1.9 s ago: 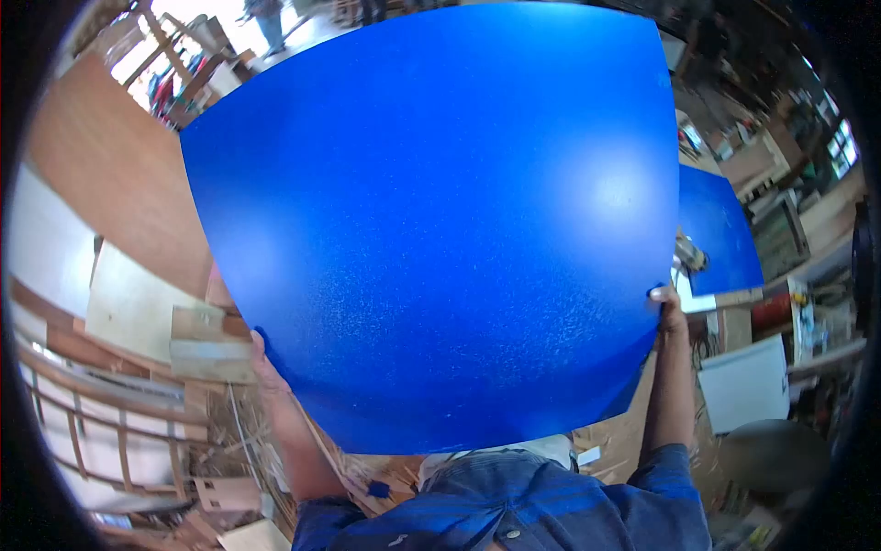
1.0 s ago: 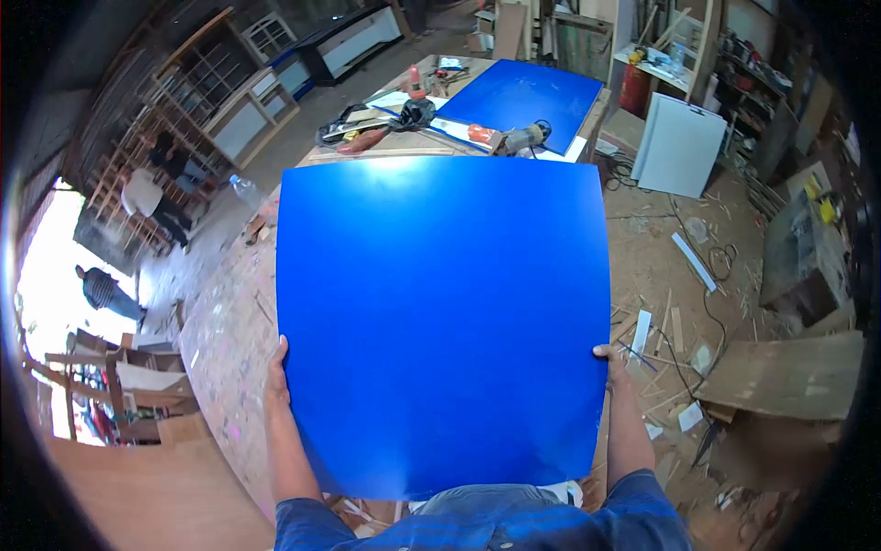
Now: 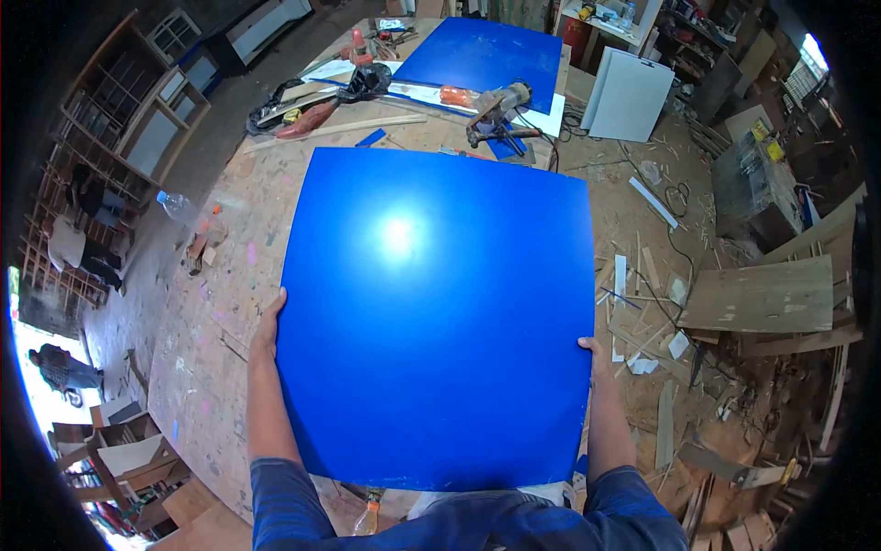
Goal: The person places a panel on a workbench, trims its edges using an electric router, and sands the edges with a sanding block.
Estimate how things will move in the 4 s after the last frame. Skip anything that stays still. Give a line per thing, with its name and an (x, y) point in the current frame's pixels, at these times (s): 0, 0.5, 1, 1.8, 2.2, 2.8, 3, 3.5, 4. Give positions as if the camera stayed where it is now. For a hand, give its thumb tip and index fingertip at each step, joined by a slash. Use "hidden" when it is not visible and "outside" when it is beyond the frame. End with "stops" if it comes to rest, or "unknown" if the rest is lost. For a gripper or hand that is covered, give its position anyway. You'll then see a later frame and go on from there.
large blue laminated panel: (438, 314) (436, 306) (434, 312) (427, 316) (426, 310) (428, 292) (432, 288) (418, 315) (419, 315)
electric trim router: (501, 105) (501, 105) (501, 105) (501, 105) (501, 105) (501, 105) (501, 105) (503, 106) (538, 94)
left hand: (285, 284)/(305, 292) (296, 280)/(307, 292) (272, 380)/(266, 382) (436, 476)/(414, 472) (433, 476)/(416, 480) (468, 490)/(460, 492) (507, 494)/(502, 499) (505, 485)/(499, 500) (493, 485)/(498, 498)
right hand: (580, 339)/(565, 339) (573, 333)/(563, 330) (572, 334)/(561, 333) (600, 388)/(584, 382) (632, 322)/(623, 324) (569, 182)/(565, 181) (561, 184)/(563, 186) (503, 85)/(486, 104) (549, 80)/(512, 89)

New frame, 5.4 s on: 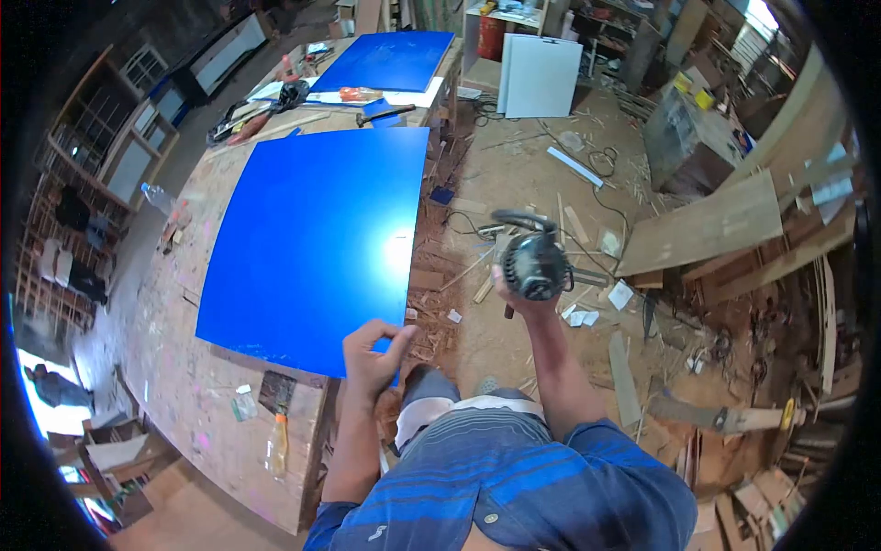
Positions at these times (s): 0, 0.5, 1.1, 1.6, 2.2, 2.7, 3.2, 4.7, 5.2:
electric trim router: (533, 266) (386, 415) (403, 420) (380, 407) (378, 396) (387, 385) (390, 347) (403, 222) (411, 185)
left hand: (412, 333)/(404, 329) (376, 441)/(386, 405) (321, 316)/(292, 284) unknown
right hand: (514, 266)/(516, 245) (431, 394)/(413, 387) (401, 404)/(398, 396) (376, 392)/(378, 387) (375, 380)/(378, 374) (393, 367)/(390, 361) (380, 347)/(386, 336) (384, 232)/(400, 221) (390, 202)/(407, 186)

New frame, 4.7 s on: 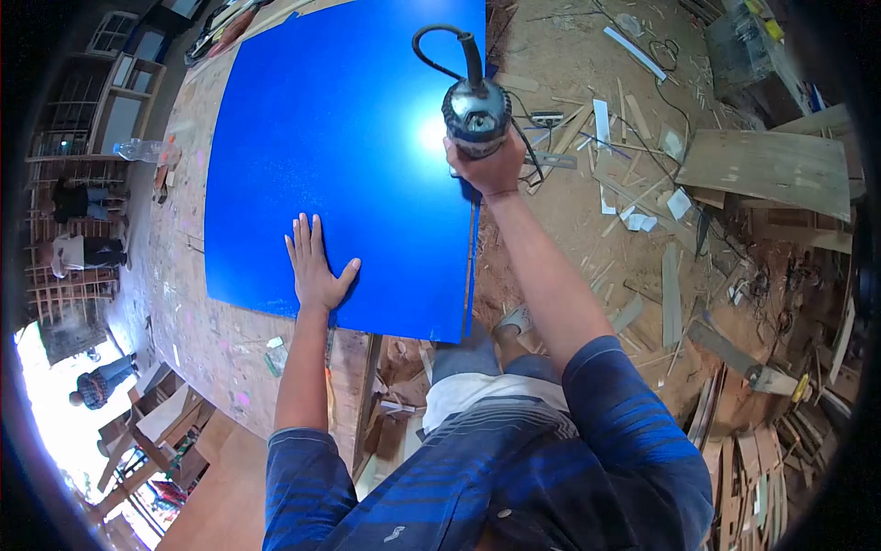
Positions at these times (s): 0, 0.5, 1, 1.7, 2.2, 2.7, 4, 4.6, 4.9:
electric trim router: (476, 121) (482, 65) (485, 16) outside outside outside outside outside outside
thin blue laminate strip: (471, 273) (471, 273) (471, 273) hidden hidden hidden (583, 19) (613, 6) (614, 9)
left hand: (358, 258)/(313, 214) (359, 257)/(312, 212) (356, 251)/(309, 211) (371, 91)/(320, 74) (372, 90)/(322, 72) unknown
right hand: (445, 136)/(470, 118) (448, 88)/(472, 65) (451, 34)/(468, 20) (455, 4)/outside outside outside outside outside outside

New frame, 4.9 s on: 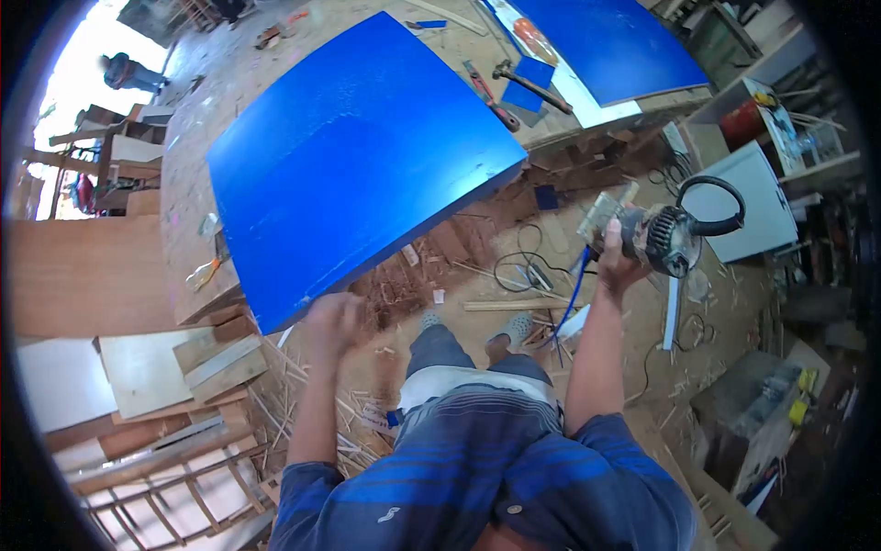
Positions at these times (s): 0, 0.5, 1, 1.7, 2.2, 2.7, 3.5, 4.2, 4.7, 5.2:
electric trim router: (652, 237) (594, 295) (523, 439) (328, 420) (246, 369) (229, 356) (298, 305) (381, 237) (452, 194) (529, 158)
thin blue laminate strip: (573, 296) (518, 314) hidden hidden hidden hidden hidden hidden hidden hidden
left hand: (359, 305)/(353, 297) (477, 346)/(479, 335) (332, 308)/(336, 272) (254, 338)/(259, 329) (265, 250)/(266, 216) (267, 250)/(267, 216) unknown
right hand: (608, 223)/(645, 212) (551, 255)/(596, 256) (499, 392)/(537, 396) (309, 395)/(323, 391) (252, 353)/(261, 347) (237, 345)/(247, 340) (286, 291)/(302, 288) (356, 229)/(385, 232) (417, 187)/(453, 188) (489, 146)/(525, 148)

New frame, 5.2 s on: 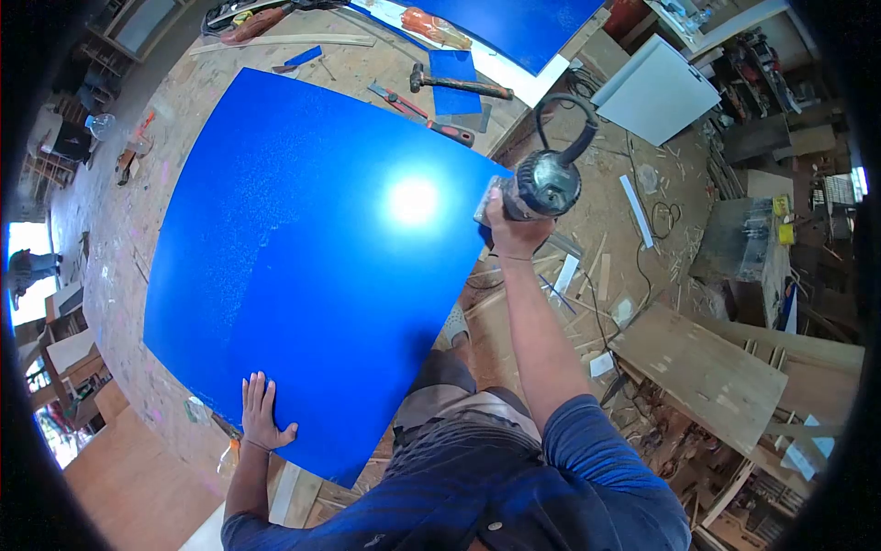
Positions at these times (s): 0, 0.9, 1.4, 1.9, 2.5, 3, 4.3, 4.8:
electric trim router: (538, 187) (608, 143) (578, 156) (548, 168) (560, 166) (548, 171) (427, 116) (371, 79)
left hand: (297, 423)/(270, 381) (484, 260)/(454, 205) (512, 172)/(463, 130) (417, 164)/(377, 151) (362, 171)/(321, 167) stops
right hand: (488, 193)/(524, 176) (564, 161)/(576, 131) (575, 159)/(544, 146) (542, 194)/(513, 167) (541, 206)/(524, 167) (516, 166)/(503, 164) (419, 139)/(406, 132) (368, 117)/(360, 94)

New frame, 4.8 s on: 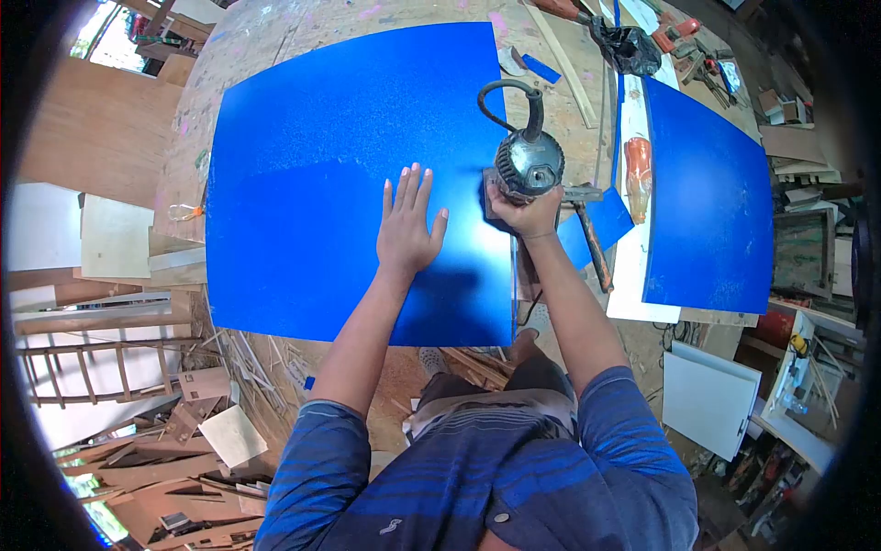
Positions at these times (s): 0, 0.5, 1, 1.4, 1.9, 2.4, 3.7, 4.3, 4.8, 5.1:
electric trim router: (527, 168) (520, 104) (510, 48) (501, 15) outside outside (671, 241) (680, 275) (690, 288) (690, 309)
left hand: (443, 211)/(426, 171) (443, 211)/(426, 170) (444, 213)/(427, 167) (444, 213)/(427, 167) (445, 212)/(427, 169) (448, 208)/(428, 169) (494, 30)/(485, 22) (498, 60)/(485, 27) (515, 251)/(508, 190) (509, 228)/(501, 177)
right hand: (488, 190)/(507, 167) (484, 129)/(501, 112) (479, 70)/(499, 55) (475, 36)/(495, 25) (471, 8)/outside outside (635, 230)/(665, 210) (639, 263)/(669, 240) (652, 285)/(673, 246) (653, 311)/(673, 270)

